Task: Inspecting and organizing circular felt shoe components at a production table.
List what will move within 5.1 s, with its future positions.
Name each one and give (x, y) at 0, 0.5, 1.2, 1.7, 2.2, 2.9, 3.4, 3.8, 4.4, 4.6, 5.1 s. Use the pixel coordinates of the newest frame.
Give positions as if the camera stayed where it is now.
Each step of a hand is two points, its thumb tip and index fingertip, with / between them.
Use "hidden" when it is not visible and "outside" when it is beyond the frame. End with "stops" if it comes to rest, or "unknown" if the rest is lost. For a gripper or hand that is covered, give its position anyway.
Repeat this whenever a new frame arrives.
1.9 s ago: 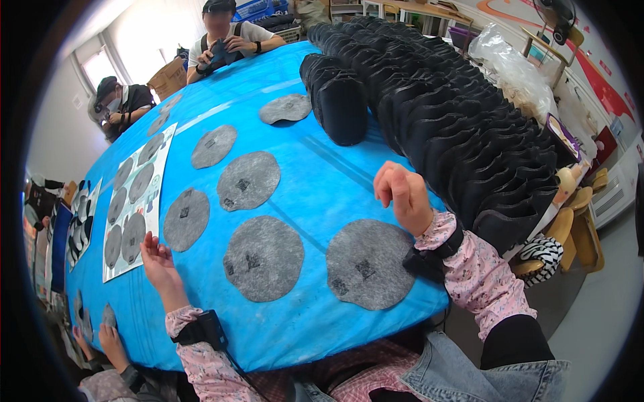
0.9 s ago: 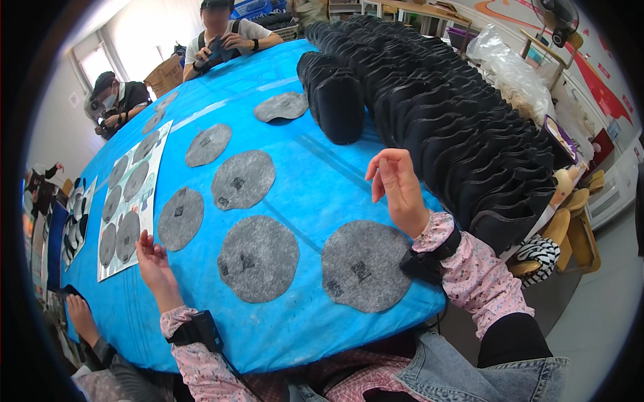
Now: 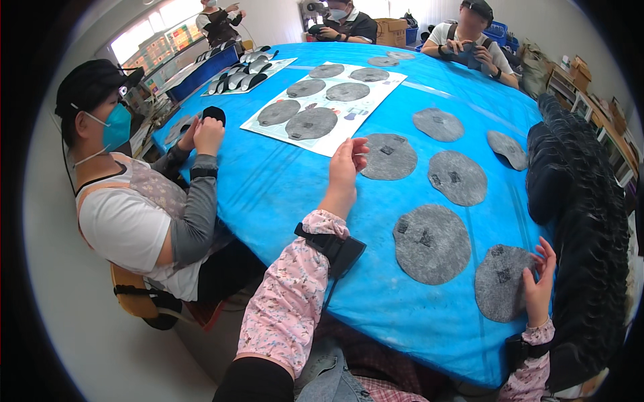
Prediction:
printed board with fruit train pictures: (327, 103) (327, 103) (327, 103) (327, 103) (325, 102) (333, 94) (309, 92) (308, 98) (312, 122) (305, 114) (285, 104)
grey felt disc: (369, 74) (369, 74) (369, 74) (369, 74) (369, 74) (374, 73) (365, 73) (388, 58) (422, 76) (444, 69) (481, 75)
grey felt disc: (348, 91) (348, 91) (348, 91) (348, 91) (348, 91) (354, 87) (341, 86) (345, 84) (362, 107) (349, 96) (323, 86)
grey felt disc: (312, 124) (312, 124) (312, 124) (312, 124) (312, 124) (320, 110) (294, 108) (267, 130) (252, 162) (250, 156) (241, 157)
grey felt disc: (279, 113) (279, 113) (279, 113) (279, 113) (279, 113) (288, 107) (259, 78) (236, 85) (228, 90) (220, 94) (198, 105)
grey felt disc: (306, 88) (306, 88) (306, 88) (306, 88) (306, 88) (313, 86) (294, 66) (292, 57) (304, 55) (289, 56) (257, 56)
grey felt disc: (326, 71) (326, 71) (326, 71) (326, 71) (326, 71) (332, 70) (319, 58) (332, 40) (362, 35) (342, 33) (303, 27)
right hand: (527, 266)/(539, 241) (531, 261)/(533, 259) (531, 260)/(533, 264) (537, 259)/(532, 266) (533, 260)/(527, 268) (532, 262)/(527, 269) (548, 253)/(545, 258) (451, 114)/(453, 100) (427, 95)/(429, 87) (465, 68)/(463, 54) (490, 73)/(490, 70)

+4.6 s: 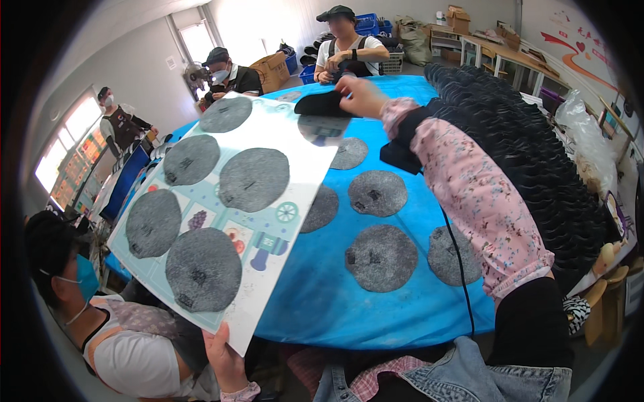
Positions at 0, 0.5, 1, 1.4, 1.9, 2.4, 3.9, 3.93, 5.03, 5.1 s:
printed board with fruit train pictures: (226, 206) (213, 202) (239, 189) (249, 188) (225, 203) (226, 198) (160, 222) (160, 221) (151, 261) (146, 259)
grey felt disc: (324, 105) (361, 88) (352, 120) stops
grey felt disc: (254, 179) (230, 178) (270, 159) (285, 166) (372, 116) (382, 126) stops
grey felt disc: (203, 269) (198, 273) (228, 244) (234, 247) (204, 259) (205, 257) (263, 252) (263, 252) (259, 215) (268, 234)
grey felt disc: (153, 223) (141, 240) (168, 201) (181, 197) (154, 223) (157, 214) (272, 117) (275, 128) (260, 154) (260, 154)
grey felt disc: (191, 160) (168, 171) (208, 141) (225, 143) (189, 170) (197, 161) (130, 201) (130, 201) hidden hidden
grey felt disc: (225, 114) (197, 121) (240, 102) (258, 107) (218, 134) (228, 125) (145, 160) (145, 160) hidden hidden
left hand: (226, 323)/(215, 298) (225, 322)/(211, 301) (255, 296)/(239, 272) (254, 301)/(241, 274) (227, 304)/(212, 282) (225, 308)/(210, 282) (176, 312)/(167, 295) (175, 314)/(166, 296) (163, 326)/(152, 306) (160, 325)/(148, 306)
right hand: (340, 98)/(335, 85) (367, 84)/(366, 80) (279, 203)/(256, 177) (297, 190)/(289, 171) (382, 101)/(381, 98) (395, 129)/(394, 125) (288, 121)/(282, 105) (287, 138)/(283, 122) (266, 195)/(261, 193) (267, 206)/(261, 208)

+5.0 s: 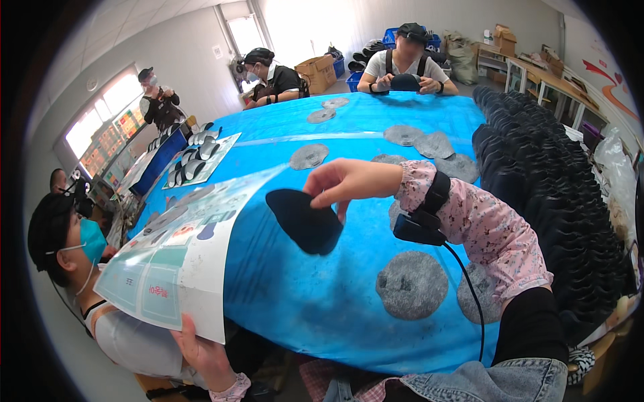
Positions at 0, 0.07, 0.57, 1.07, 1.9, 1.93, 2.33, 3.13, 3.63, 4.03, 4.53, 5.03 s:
printed board with fruit train pictures: (181, 251) (176, 249) (176, 242) (189, 261) (330, 297) (335, 296) (429, 238) (474, 238) (453, 239) (448, 234) (489, 194) (516, 143)
grey felt disc: (305, 221) (311, 242) (314, 92) (316, 131) stops
grey felt disc: hidden hidden hidden hidden (278, 245) (280, 244) (303, 225) (331, 199) stops
grey felt disc: hidden hidden hidden hidden (269, 214) (275, 214) (344, 167) (373, 157) (358, 161) (355, 164) (269, 173) (294, 184)
left hand: (181, 316)/(173, 294) (179, 315)/(168, 293) (185, 300)/(172, 277) (220, 308)/(200, 286) (279, 266)/(279, 254) (279, 264)/(280, 254) (278, 232)/(282, 229) (341, 174)/(339, 152) (354, 191)/(356, 172) (353, 191)/(349, 167) (266, 179)/(258, 169) (288, 192)/(286, 183)
right hand: (315, 202)/(309, 199) (315, 213)/(308, 214) (319, 79)/(313, 77) (322, 203)/(322, 251) (386, 222)/(373, 209) (393, 219)/(380, 205) (500, 144)/(480, 123) (554, 161)/(529, 134) (554, 165)/(523, 125) (550, 160)/(515, 118) (593, 151)/(573, 124) (614, 133)/(602, 112)

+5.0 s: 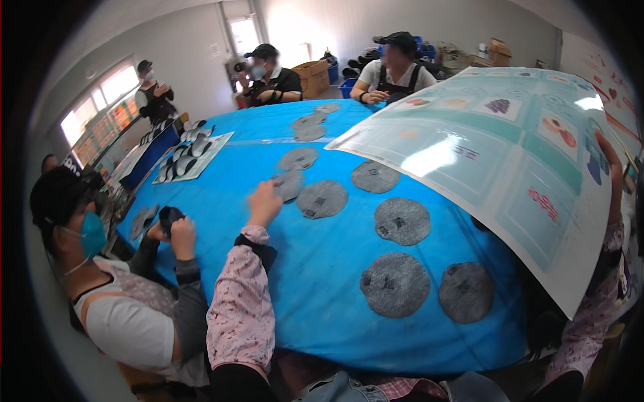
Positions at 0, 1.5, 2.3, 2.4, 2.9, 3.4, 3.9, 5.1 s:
printed board with fruit train pictures: (498, 156) (131, 149) (97, 162) (97, 162) (97, 162) hidden hidden hidden
left hand: (281, 192)/(279, 184) (149, 159)/(140, 157) (229, 321)/(230, 310) (227, 318)/(221, 305) (200, 253)/(192, 239) (214, 182)/(207, 180) (315, 273)/(312, 270) (310, 282)/(312, 280)
right hand: (595, 148)/(584, 128) (494, 276)/(487, 229) (409, 354)/(401, 348) (410, 356)/(403, 351) (439, 345)/(436, 332) (444, 349)/(442, 334) (444, 349)/(436, 344) (446, 356)/(447, 362)

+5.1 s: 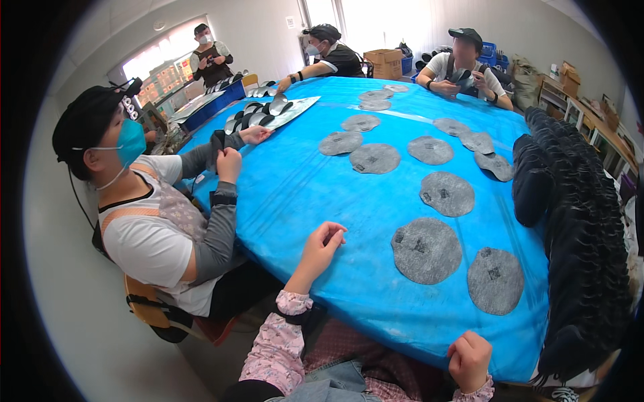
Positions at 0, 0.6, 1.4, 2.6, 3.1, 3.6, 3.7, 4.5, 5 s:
grey felt disc: (374, 158) (374, 158) (374, 158) (396, 151) (387, 234) stops
grey felt disc: (340, 143) (340, 143) (344, 141) (364, 138) (364, 138) (364, 138) (370, 136) (398, 134) (398, 134)
grey felt disc: (430, 150) (430, 150) (430, 150) (430, 150) (409, 173) (440, 177) stops
printed board with coloured squares: (272, 116) (272, 116) (272, 116) (272, 116) (272, 116) (272, 116) (272, 116) (307, 123) (295, 127)
left hand: (341, 230)/(344, 229) (341, 230)/(343, 220) (347, 156)/(347, 141) (402, 171)/(402, 156) (390, 202)/(396, 188) (399, 158)/(398, 130) (376, 152)/(373, 125) (312, 151)/(295, 141) (288, 160)/(285, 158)

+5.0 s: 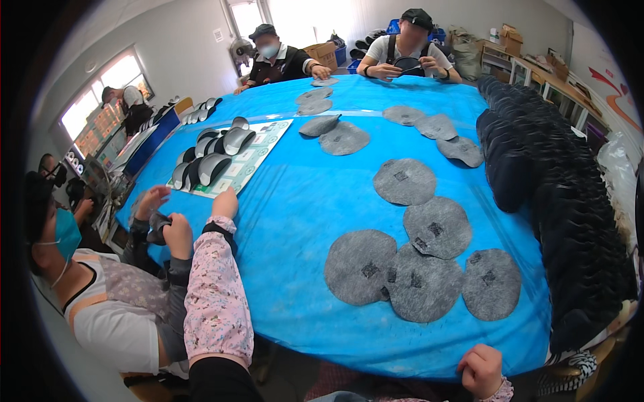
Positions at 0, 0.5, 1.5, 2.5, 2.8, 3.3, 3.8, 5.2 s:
printed board with coloured squares: (231, 158) (232, 175) (241, 171) stops
curved grey and black shoe piece: (212, 168) (215, 183) (230, 180) (270, 254) stops
curved grey and black shoe piece: (238, 141) (239, 151) (249, 151) (249, 151) (249, 151) (246, 150) (316, 181) (316, 211)
left hand: (234, 193)/(230, 191) (250, 224)/(245, 219) (225, 197)/(220, 192) (233, 256)/(215, 225) (259, 174)/(255, 158) (266, 161)/(256, 156) (305, 208)/(313, 194) (242, 179)/(237, 172)

